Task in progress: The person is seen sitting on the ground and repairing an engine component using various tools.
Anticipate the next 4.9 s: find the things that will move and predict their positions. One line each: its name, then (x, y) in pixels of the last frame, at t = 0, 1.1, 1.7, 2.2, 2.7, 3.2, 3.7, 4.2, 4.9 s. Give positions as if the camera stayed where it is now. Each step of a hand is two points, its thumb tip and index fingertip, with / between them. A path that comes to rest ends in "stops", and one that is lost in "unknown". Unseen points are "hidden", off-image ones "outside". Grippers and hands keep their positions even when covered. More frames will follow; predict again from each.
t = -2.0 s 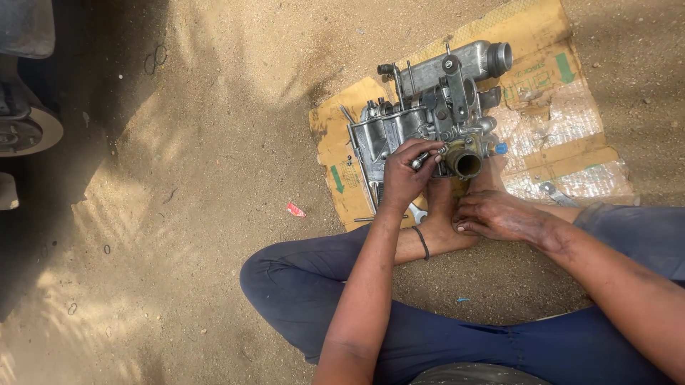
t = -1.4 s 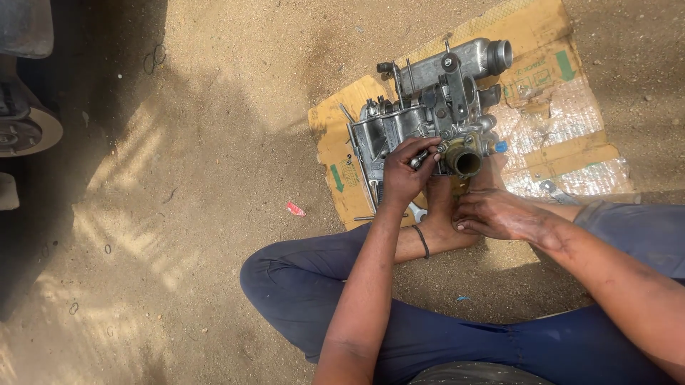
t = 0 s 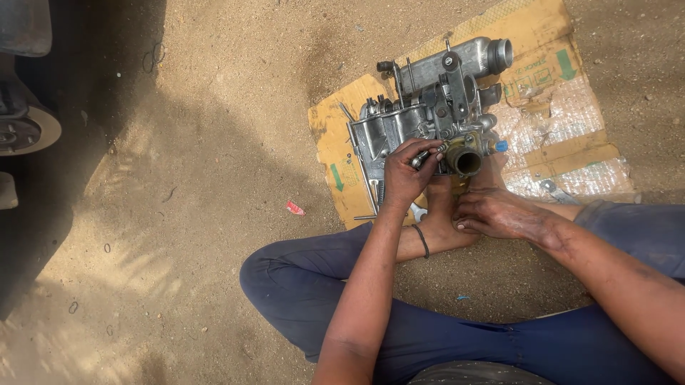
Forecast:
small metal socket: (421, 159) (421, 159) (420, 159) (419, 158) (419, 158) (413, 156) (331, 167) (345, 168) (340, 168)
left hand: (441, 155)/(440, 141) (441, 155)/(442, 141) (440, 156)/(440, 141) (441, 155)/(438, 142) (440, 154)/(440, 141) (433, 150)/(431, 138) (343, 160)/(339, 154) (355, 167)/(352, 164) (345, 167)/(340, 161)

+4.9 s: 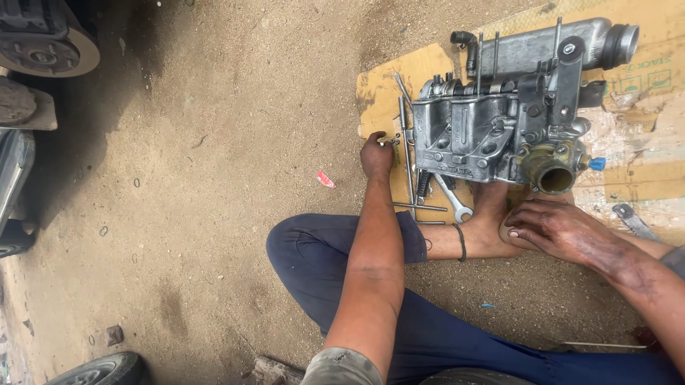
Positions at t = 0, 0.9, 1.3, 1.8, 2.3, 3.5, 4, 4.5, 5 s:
long offset ring spanner: hidden (460, 220) (505, 221) (643, 157) (566, 171) (593, 157) (516, 202) (653, 166) (643, 168)
left hand: (389, 142)/(385, 135) (424, 159)/(435, 154) (466, 161)/(485, 147) (555, 180)/(523, 113) (550, 183)/(521, 121) (551, 183)/(518, 126) (548, 183)/(517, 126) (551, 191)/(518, 127) (546, 193)/(512, 122)
right hand: (515, 238)/(508, 223) (506, 226)/(496, 210) (535, 243)/(519, 232) (605, 186)/(599, 181) (574, 197)/(560, 203) (606, 189)/(584, 203) (536, 224)/(525, 239) (659, 191)/(624, 210) (636, 193)/(614, 188)

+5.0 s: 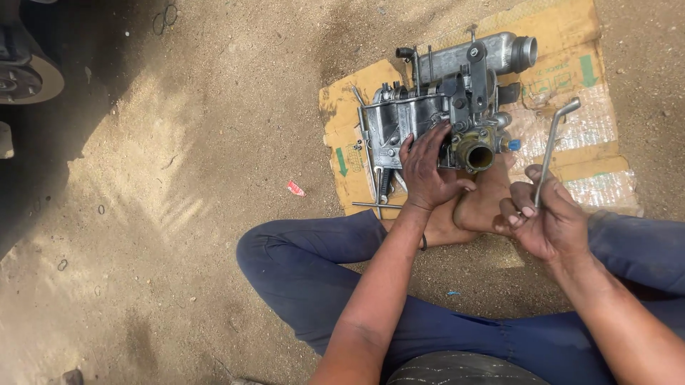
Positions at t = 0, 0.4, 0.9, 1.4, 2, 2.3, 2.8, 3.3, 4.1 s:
long offset ring spanner: (548, 155) (564, 136) (569, 138) (582, 145) (500, 167) (529, 151) (527, 152) (488, 169) (490, 168)
left hand: (478, 184)/(445, 125) (487, 183)/(456, 130) (496, 169)/(453, 130) (492, 165)/(451, 133) (488, 165)/(450, 134) (491, 166)/(448, 132) (489, 166)/(448, 134) stops
right hand: (547, 177)/(529, 174) (547, 171)/(522, 171) (541, 177)/(516, 172) (564, 172)/(539, 189) (499, 197)/(490, 217) (535, 180)/(519, 182) (518, 183)/(505, 200) (512, 183)/(502, 202) (521, 180)/(510, 201)

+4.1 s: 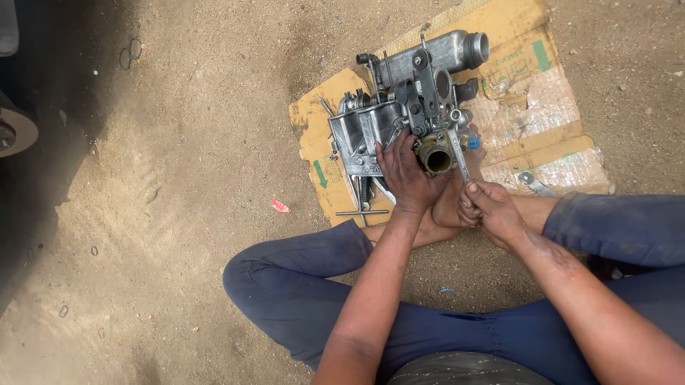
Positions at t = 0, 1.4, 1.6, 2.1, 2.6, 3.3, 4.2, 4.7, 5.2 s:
metal engine cylinder head assembly: (405, 107) (418, 97) (415, 95) (413, 96) (414, 100) (414, 108) stops
long offset ring spanner: (461, 163) (557, 115) (556, 115) (541, 115) (558, 112) (511, 133) (506, 133) (537, 135) (524, 132)
left hand: (455, 160)/(413, 135) (443, 147)/(410, 117) (435, 148)/(405, 116) (443, 151)/(409, 118) (452, 172)/(412, 126) (454, 173)/(410, 127) (453, 173)/(411, 128) (420, 177)/(393, 136) (372, 178)/(363, 172)
right hand: (492, 171)/(485, 193) (523, 137)/(510, 146) (522, 138)/(510, 147) (513, 139)/(497, 146) (531, 141)/(512, 157) (503, 167)/(489, 186) (513, 157)/(500, 181) (535, 143)/(525, 134) (528, 143)/(532, 122)

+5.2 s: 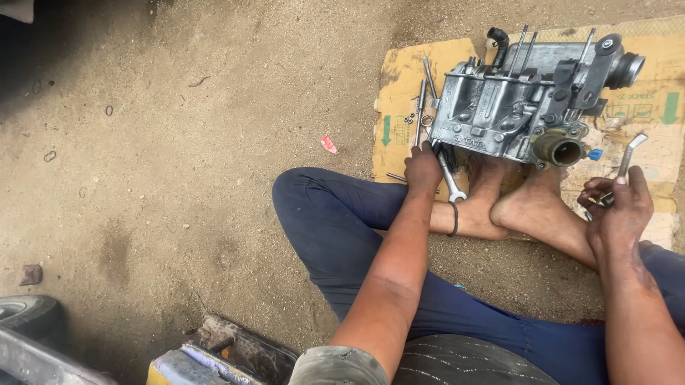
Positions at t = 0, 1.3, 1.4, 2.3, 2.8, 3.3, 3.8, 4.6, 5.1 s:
long offset ring spanner: (623, 171) (598, 171) (599, 171) (602, 155) (607, 162) stops
ratchet wrench with black grip: (446, 156) (434, 156) (433, 156) (433, 196) (533, 230) outside (679, 183) (583, 197) (670, 186)
long screwdriver with black handle: (430, 80) (424, 136) (425, 136) (449, 155) stops
left hand: (434, 159)/(428, 150) (438, 159)/(422, 162) (434, 162)/(419, 163) (396, 197)/(394, 188) (445, 228)/(456, 211) (535, 193)/(543, 108) (543, 170)/(538, 108) stops
right hand: (621, 183)/(631, 166) (598, 173)/(581, 168) (598, 174)/(582, 168) (558, 181)/(573, 175) (524, 261)/(522, 225) (627, 210)/(603, 215) (608, 208)/(585, 215) (532, 226)/(522, 233) (583, 211)/(567, 220)

